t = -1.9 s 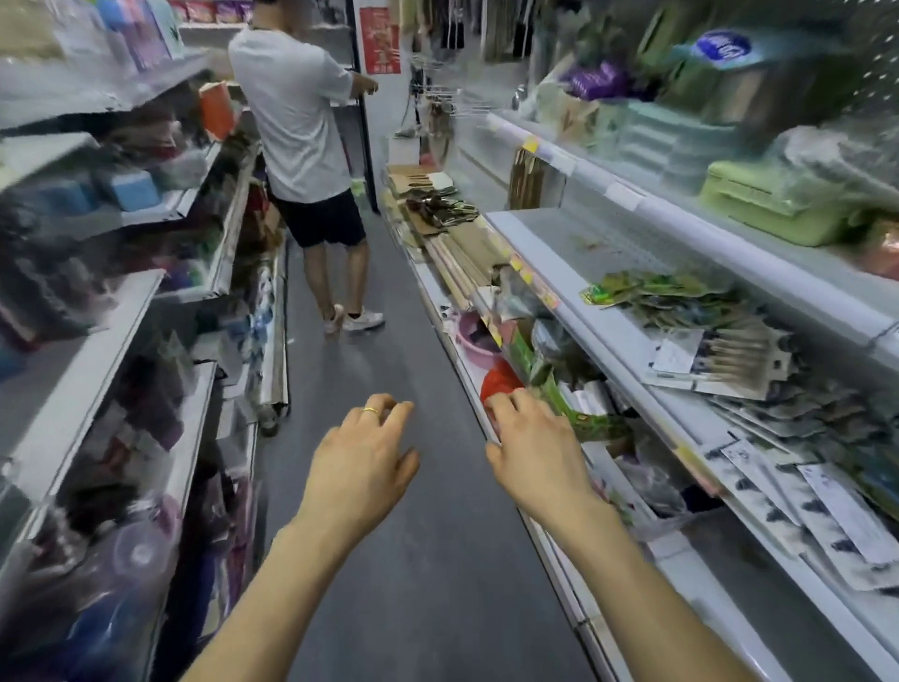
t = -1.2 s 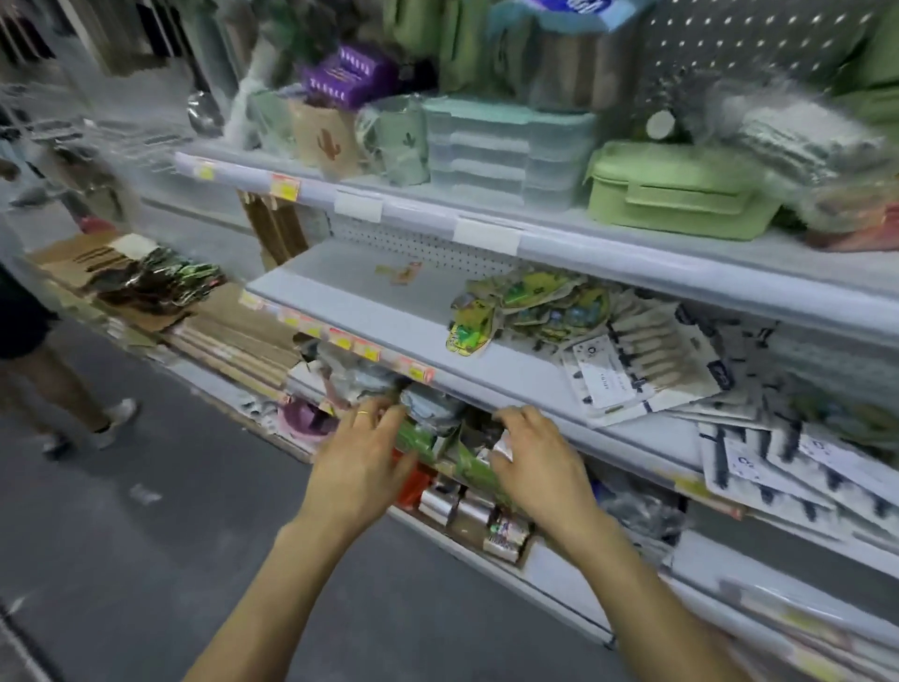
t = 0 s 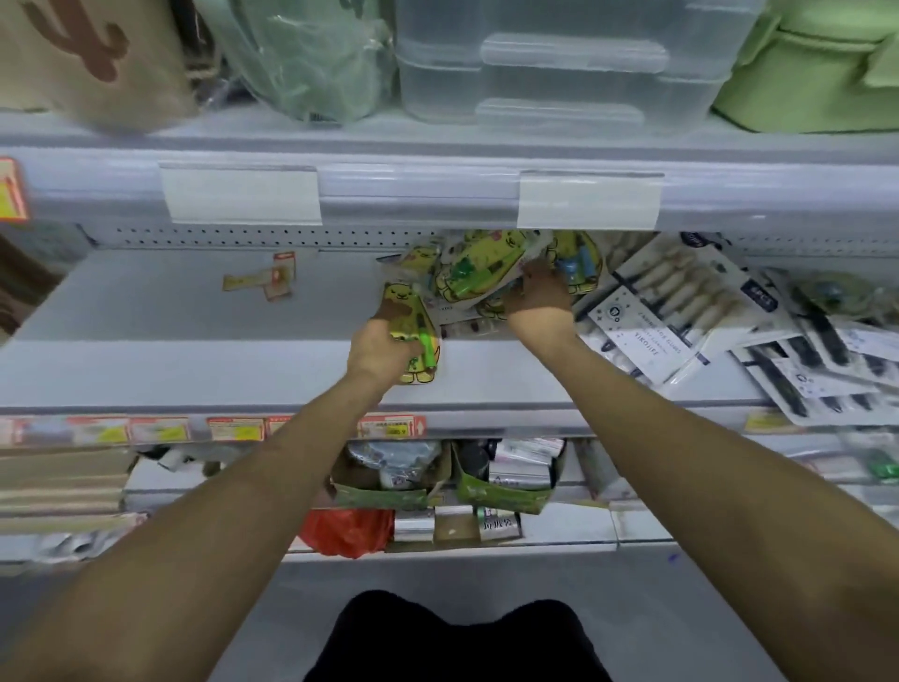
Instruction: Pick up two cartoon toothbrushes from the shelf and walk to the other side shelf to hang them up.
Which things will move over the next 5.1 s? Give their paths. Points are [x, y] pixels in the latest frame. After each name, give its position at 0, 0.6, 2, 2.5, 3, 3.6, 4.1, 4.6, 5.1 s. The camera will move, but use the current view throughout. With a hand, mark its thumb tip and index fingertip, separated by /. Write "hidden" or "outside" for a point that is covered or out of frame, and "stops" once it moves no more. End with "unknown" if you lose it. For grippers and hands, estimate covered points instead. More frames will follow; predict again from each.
green toothbrush in yellow bear pack: [412, 333] [360, 331] outside outside outside outside hidden hidden hidden
green toothbrush in yellow bear pack: [485, 264] [506, 261] outside outside outside outside hidden hidden hidden
left hand: [421, 347]/[411, 325] [366, 343]/[360, 319] outside outside outside outside unknown
right hand: [512, 296]/[526, 280] [482, 285]/[542, 250] outside outside outside outside unknown

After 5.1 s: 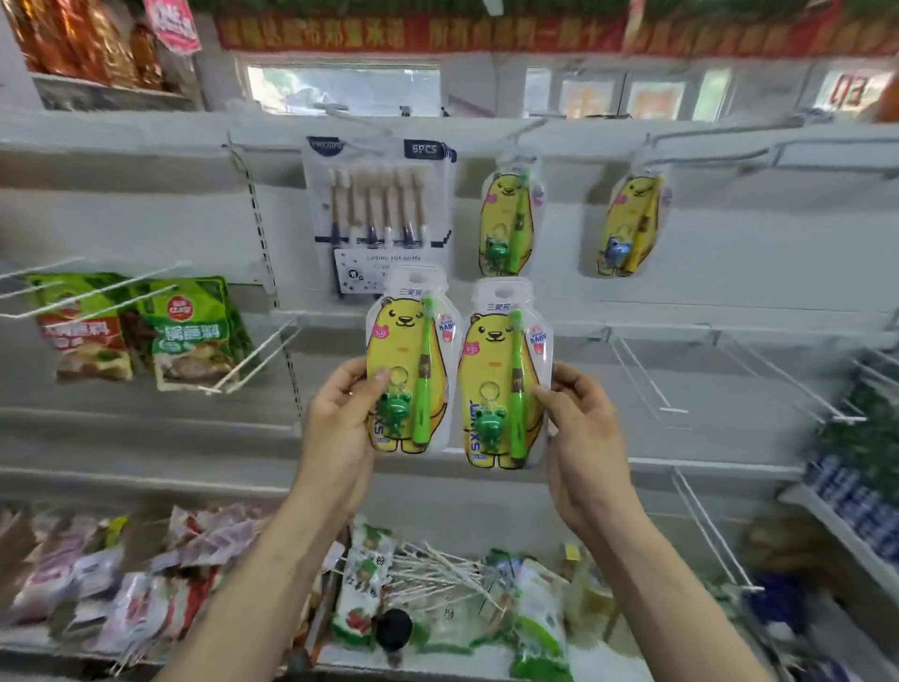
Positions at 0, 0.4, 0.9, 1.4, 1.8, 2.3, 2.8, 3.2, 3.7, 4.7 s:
green toothbrush in yellow bear pack: [410, 364] [422, 278] [432, 272] [425, 278] [422, 293] [451, 280] [527, 250] [526, 246] [519, 238] [512, 211]
green toothbrush in yellow bear pack: [504, 375] [498, 147] [565, 137] [543, 149] [515, 175] [529, 100] [529, 100] [529, 100] hidden hidden
left hand: [385, 379]/[390, 364] [393, 288]/[396, 279] [408, 280]/[408, 271] [402, 286]/[405, 277] [396, 299]/[399, 292] [425, 288]/[428, 279] [482, 254]/[486, 249] [481, 246]/[487, 241] [484, 234]/[490, 236] [524, 276]/[511, 251]
right hand: [536, 392]/[535, 373] [570, 281]/[567, 273] [566, 254]/[562, 251] [551, 243]/[549, 239] [536, 228]/[534, 227] [556, 255]/[548, 248] [580, 245]/[567, 238] [576, 243]/[563, 236] [557, 232]/[552, 231] [584, 283]/[586, 269]

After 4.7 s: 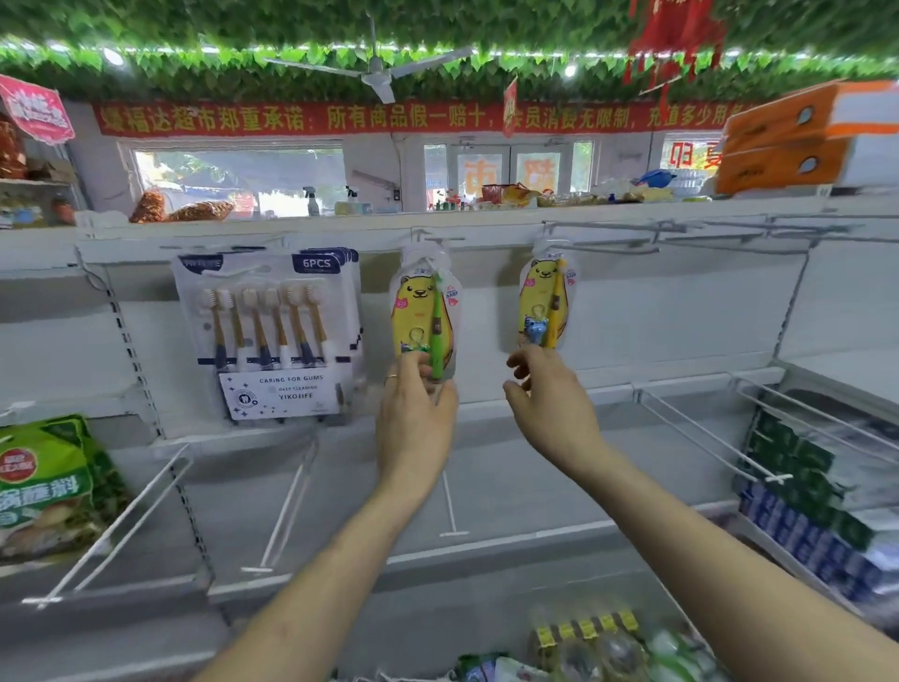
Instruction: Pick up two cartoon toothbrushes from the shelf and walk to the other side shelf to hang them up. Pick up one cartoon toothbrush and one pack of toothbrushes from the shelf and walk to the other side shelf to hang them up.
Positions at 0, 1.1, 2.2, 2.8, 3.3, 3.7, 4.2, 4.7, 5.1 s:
left hand: [447, 382]/[430, 356] outside outside outside unknown
right hand: [511, 380]/[511, 363] outside outside outside unknown

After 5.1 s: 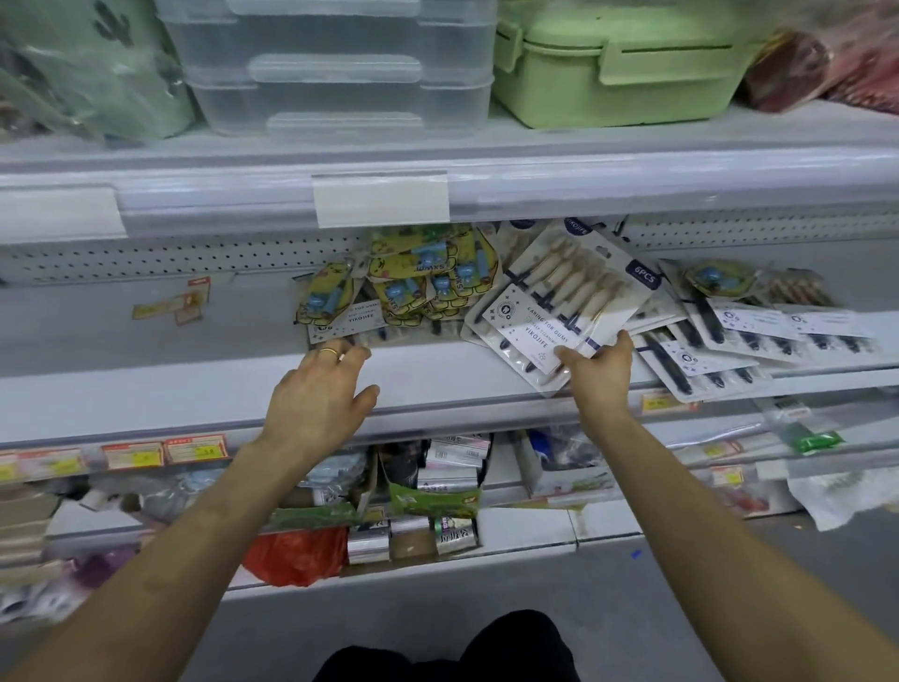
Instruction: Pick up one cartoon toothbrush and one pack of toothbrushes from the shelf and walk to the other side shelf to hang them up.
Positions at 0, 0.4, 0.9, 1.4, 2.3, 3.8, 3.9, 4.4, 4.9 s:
white six-pack of toothbrushes: [566, 301] [566, 293] [597, 327] [605, 335] [588, 354] outside outside outside outside
blue toothbrush in yellow bear pack: [473, 262] [473, 262] [473, 262] [452, 277] [440, 338] outside outside outside outside
left hand: [374, 385]/[363, 350] [385, 367]/[376, 340] [445, 287]/[417, 283] [452, 303]/[429, 301] [427, 357]/[424, 354] outside outside outside outside
right hand: [557, 349]/[618, 334] [572, 324]/[588, 314] [618, 358]/[625, 342] [631, 362]/[638, 347] [632, 377]/[634, 361] outside outside outside outside

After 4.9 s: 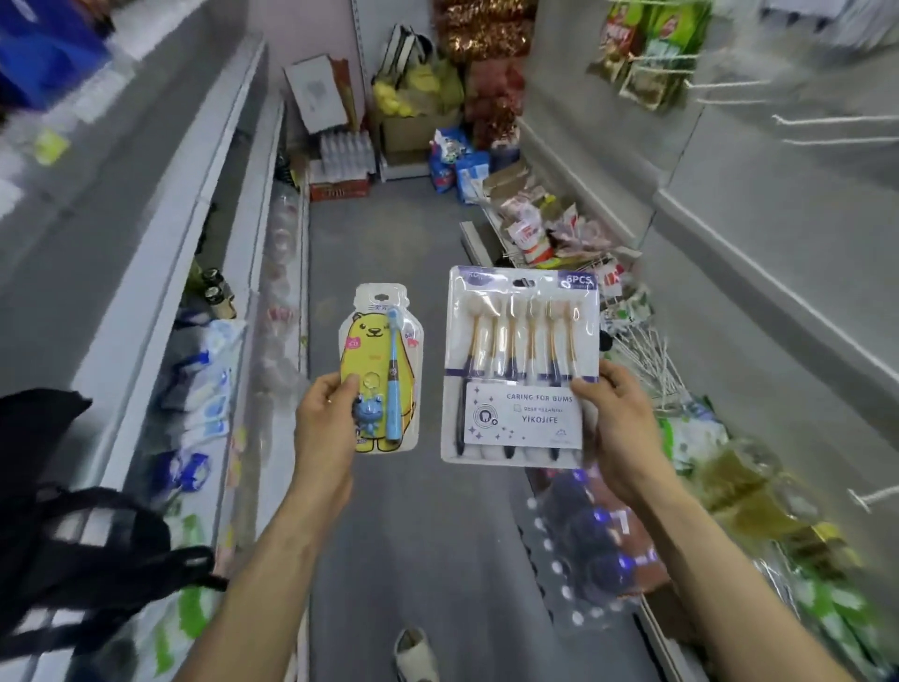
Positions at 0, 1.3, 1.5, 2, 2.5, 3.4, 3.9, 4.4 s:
white six-pack of toothbrushes: [521, 367] [644, 117] [673, 80] outside outside outside outside outside
blue toothbrush in yellow bear pack: [379, 370] [571, 77] [603, 46] outside outside outside outside outside
left hand: [358, 375]/[365, 374] [555, 75]/[559, 79] [591, 44]/[595, 48] outside outside outside outside outside
right hand: [572, 386]/[574, 365] [655, 124]/[674, 115] [681, 90]/[705, 77] outside outside outside outside outside

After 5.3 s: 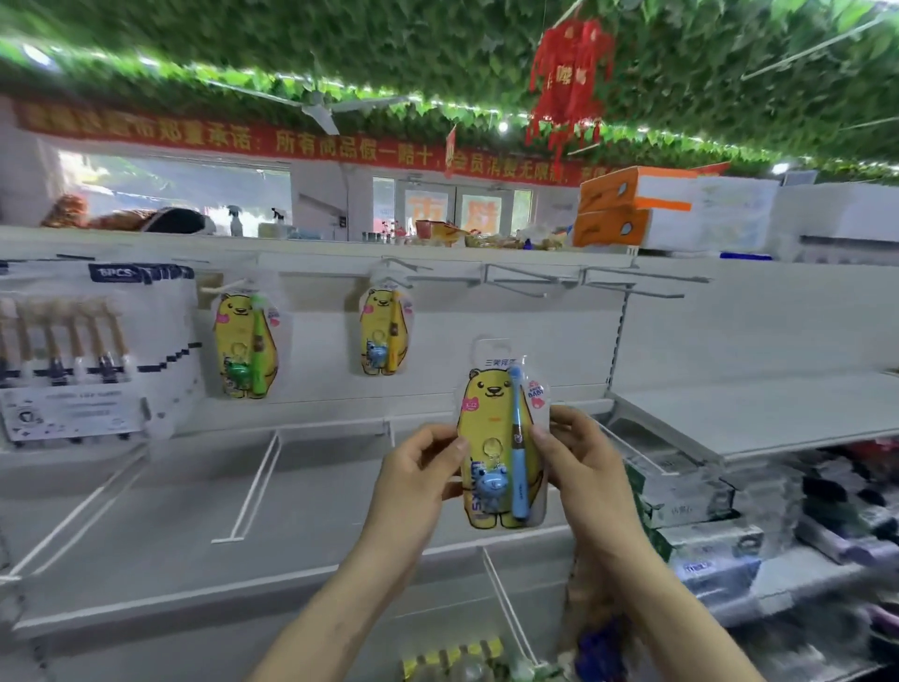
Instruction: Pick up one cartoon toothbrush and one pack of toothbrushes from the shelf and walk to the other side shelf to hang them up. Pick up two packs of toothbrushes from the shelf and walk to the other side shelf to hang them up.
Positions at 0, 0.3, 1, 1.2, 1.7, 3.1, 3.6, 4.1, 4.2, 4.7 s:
blue toothbrush in yellow bear pack: [503, 436] [544, 390] [547, 366] [542, 366] [504, 340] [491, 325] hidden hidden hidden hidden
left hand: [461, 439]/[471, 437] [506, 393]/[516, 394] [516, 361]/[524, 359] [512, 357]/[520, 355] [479, 336]/[483, 340] [581, 390]/[571, 364] outside outside outside outside
right hand: [539, 430]/[533, 417] [580, 378]/[569, 372] [581, 355]/[570, 352] [577, 351]/[566, 350] [529, 335]/[525, 342] [597, 402]/[599, 380] outside outside outside outside

